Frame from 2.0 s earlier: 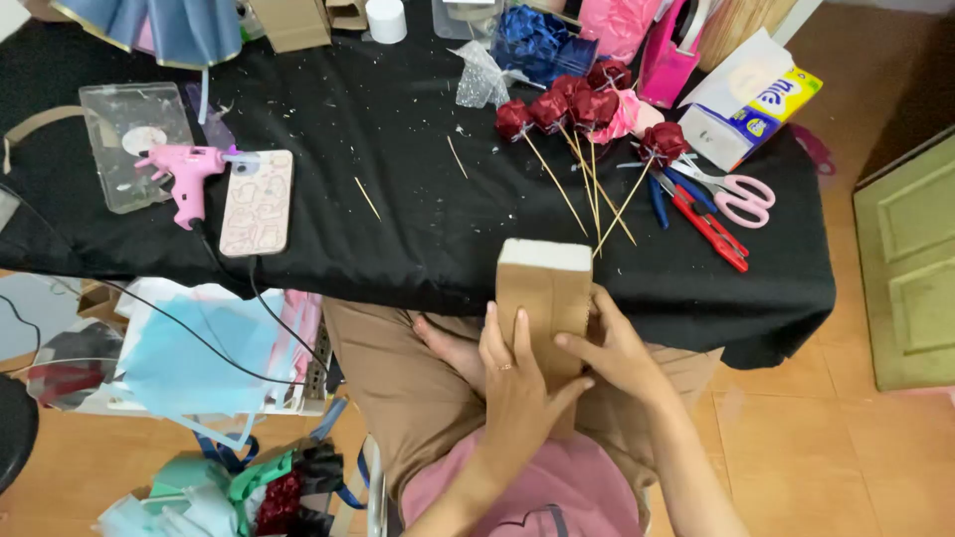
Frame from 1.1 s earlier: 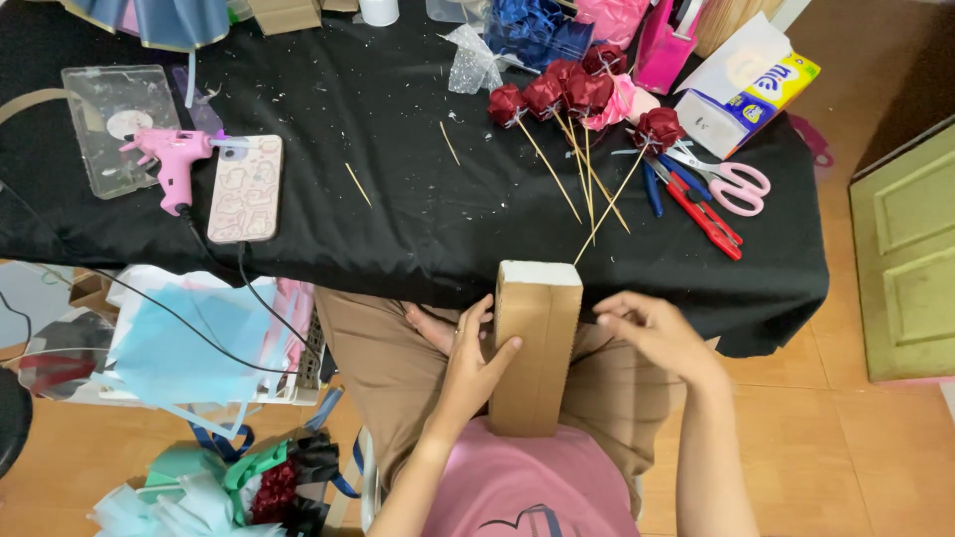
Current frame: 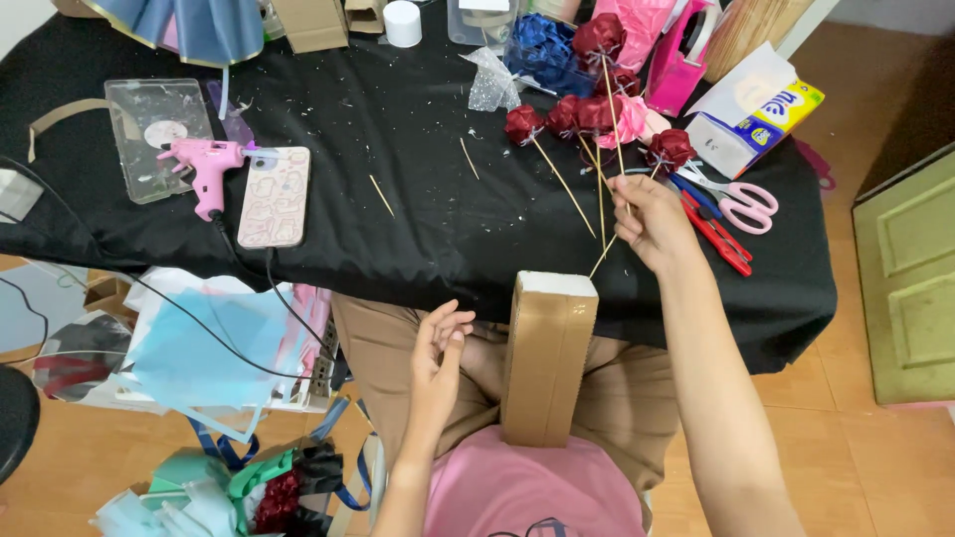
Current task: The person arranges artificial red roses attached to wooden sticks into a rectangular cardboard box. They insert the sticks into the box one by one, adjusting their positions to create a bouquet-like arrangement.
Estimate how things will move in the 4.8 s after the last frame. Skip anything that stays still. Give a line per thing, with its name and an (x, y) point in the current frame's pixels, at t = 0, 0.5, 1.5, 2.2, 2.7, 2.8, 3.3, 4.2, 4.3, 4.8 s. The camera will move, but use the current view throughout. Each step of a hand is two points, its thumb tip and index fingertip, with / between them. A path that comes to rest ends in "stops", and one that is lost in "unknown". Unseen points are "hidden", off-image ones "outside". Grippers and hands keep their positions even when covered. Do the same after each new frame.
cardboard box with white foam core: (548, 359) (548, 359) (548, 359) (551, 374) (553, 390) (554, 389) (562, 393) stops
red satin rose on a stick: (600, 40) (585, 348) (527, 169) (558, 95) (559, 135) (568, 139) (571, 157) (532, 226) (544, 232) (548, 260)
left hand: (457, 334)/(458, 303) (574, 385)/(573, 382) (548, 250)/(580, 243) (563, 327)/(528, 303) (571, 356)/(535, 319) (574, 356)/(538, 319) (580, 360)/(545, 320) (575, 367)/(540, 323) (577, 369)/(541, 324) (579, 374)/(541, 327)
right hand: (616, 179)/(611, 183) (614, 406)/(602, 405) (549, 307)/(542, 292) (536, 258)/(523, 245) (543, 293)/(533, 294) (545, 294)/(536, 299) (552, 310)/(551, 310) (540, 316)/(546, 316) (541, 319)/(550, 320) (541, 327)/(540, 334)

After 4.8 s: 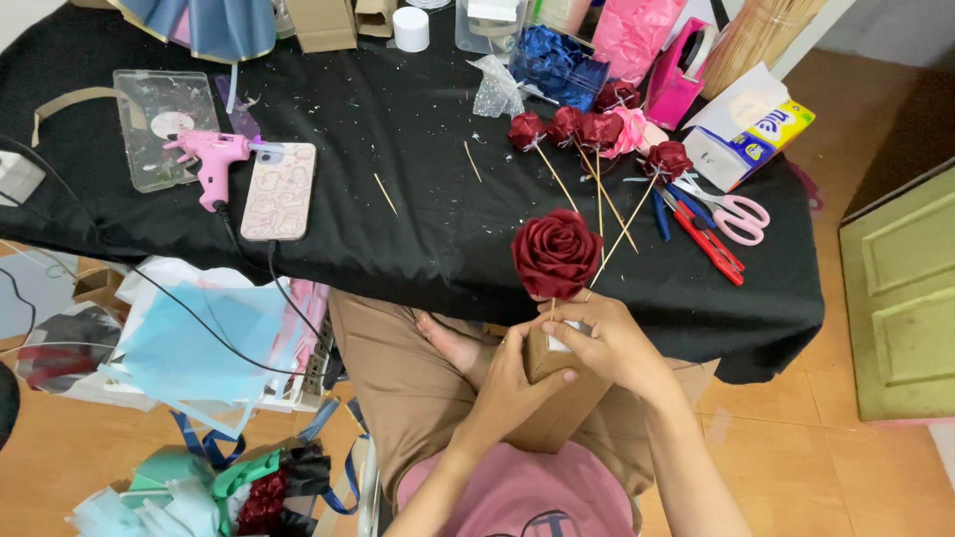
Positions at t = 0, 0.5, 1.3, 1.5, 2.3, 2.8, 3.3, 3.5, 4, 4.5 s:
red satin rose on a stick: (557, 255) (538, 306) (488, 330) (488, 342) (474, 324) (480, 316) (484, 302) (490, 297) (500, 324) (472, 343)
red satin rose on a stick: (527, 131) (527, 131) (527, 130) (521, 130) (661, 194) (623, 221) (598, 233) (587, 253) (598, 295) (571, 309)
left hand: (579, 373)/(542, 327) (552, 367)/(529, 323) (526, 369)/(542, 350) (526, 377)/(542, 353) (519, 368)/(533, 349) (524, 360)/(536, 334) (522, 358)/(534, 346) (527, 355)/(530, 361) (529, 374)/(539, 351) (520, 381)/(524, 343)
right hand: (543, 325)/(542, 332) (541, 345)/(534, 346) (570, 214)/(576, 212) (573, 205)/(577, 209) (580, 332)/(565, 323) (559, 335)/(546, 339) (552, 340)/(548, 343) (551, 345)/(549, 347) (560, 365)/(562, 365) (554, 367)/(541, 365)

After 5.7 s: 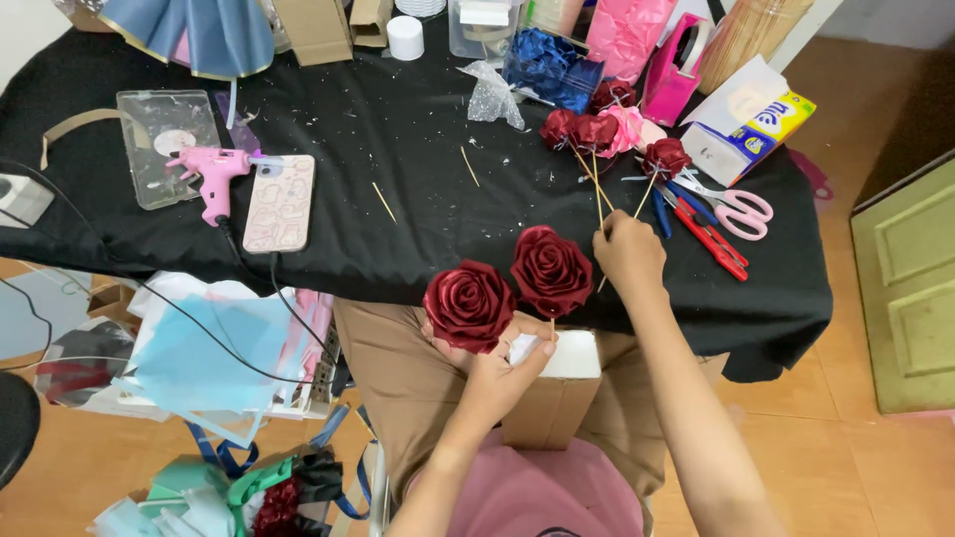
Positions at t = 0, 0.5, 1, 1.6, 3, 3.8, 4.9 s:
red satin rose on a stick: (469, 306) (479, 290) (476, 284) (476, 284) (476, 285) (468, 280) (469, 280)
red satin rose on a stick: (552, 270) (559, 253) (555, 248) (554, 247) (552, 246) (541, 241) (546, 239)
red satin rose on a stick: (595, 130) (739, 74) (748, 171) (772, 197) (747, 211) (716, 235) (663, 259)
left hand: (557, 342)/(555, 335) (554, 335)/(553, 329) (553, 331)/(551, 325) (550, 330)/(549, 324) stops
right hand: (600, 236)/(606, 233) (627, 216)/(611, 239) (622, 292)/(603, 312) (625, 300)/(606, 319) (617, 300)/(596, 318) (592, 316)/(578, 330) (589, 318)/(588, 329)

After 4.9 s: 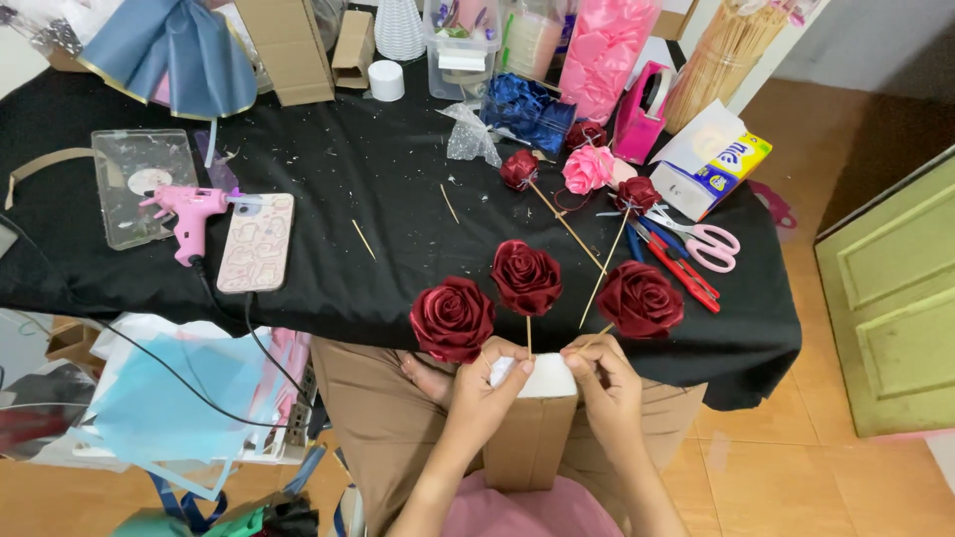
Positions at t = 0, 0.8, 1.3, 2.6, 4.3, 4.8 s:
cardboard box with white foam core: (531, 422) (544, 427) (552, 426) (551, 432) (535, 423) (537, 421)
red satin rose on a stick: (452, 319) (499, 324) (515, 334) (519, 332) (517, 329) (507, 329)
red satin rose on a stick: (527, 277) (586, 291) (672, 236) (642, 254) (611, 318) (607, 312)
red satin rose on a stick: (640, 300) (695, 321) (708, 335) (707, 336) hidden hidden
left hand: (530, 363)/(531, 363) (533, 378)/(544, 342) (545, 371)/(549, 382) (533, 386)/(529, 403) (515, 384)/(509, 407) unknown
right hand: (571, 356)/(571, 367) (555, 361)/(549, 370) (597, 317)/(584, 339) (582, 330)/(571, 352) (569, 364)/(578, 365) (344, 368)/(351, 373)

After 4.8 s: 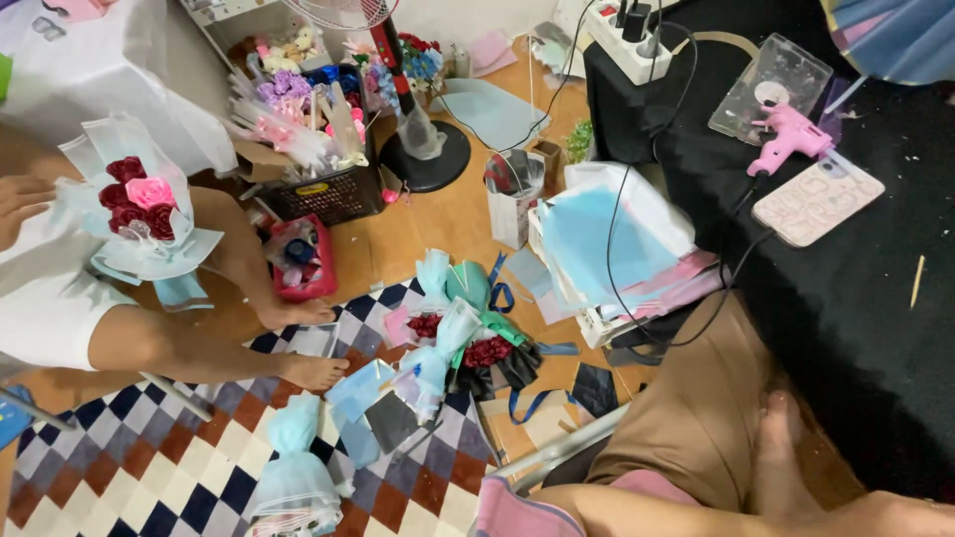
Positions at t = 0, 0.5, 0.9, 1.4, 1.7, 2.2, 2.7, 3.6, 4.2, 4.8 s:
right hand: (695, 347)/(690, 354) outside outside outside outside outside outside outside outside outside

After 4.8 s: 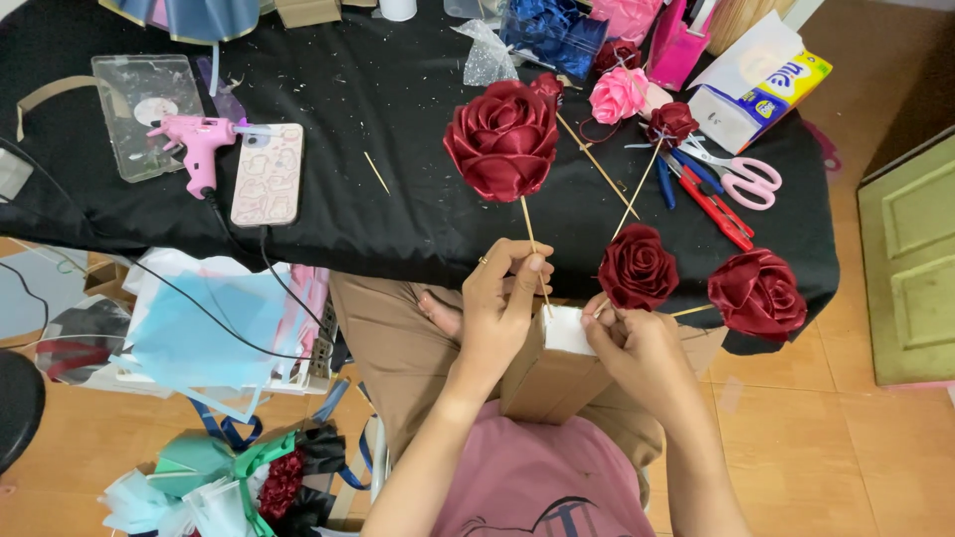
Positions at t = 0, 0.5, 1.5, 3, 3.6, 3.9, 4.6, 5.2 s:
red satin rose on a stick: (501, 142) (521, 140) (521, 149) (547, 218) (529, 247) (525, 247) (538, 266) (539, 279)
left hand: (536, 254)/(550, 251) (541, 255)/(554, 253) (535, 258)/(551, 258) (550, 294)/(564, 295) (553, 311)/(564, 313) (555, 299)/(566, 305) (535, 310)/(555, 309) (536, 316)/(550, 324)

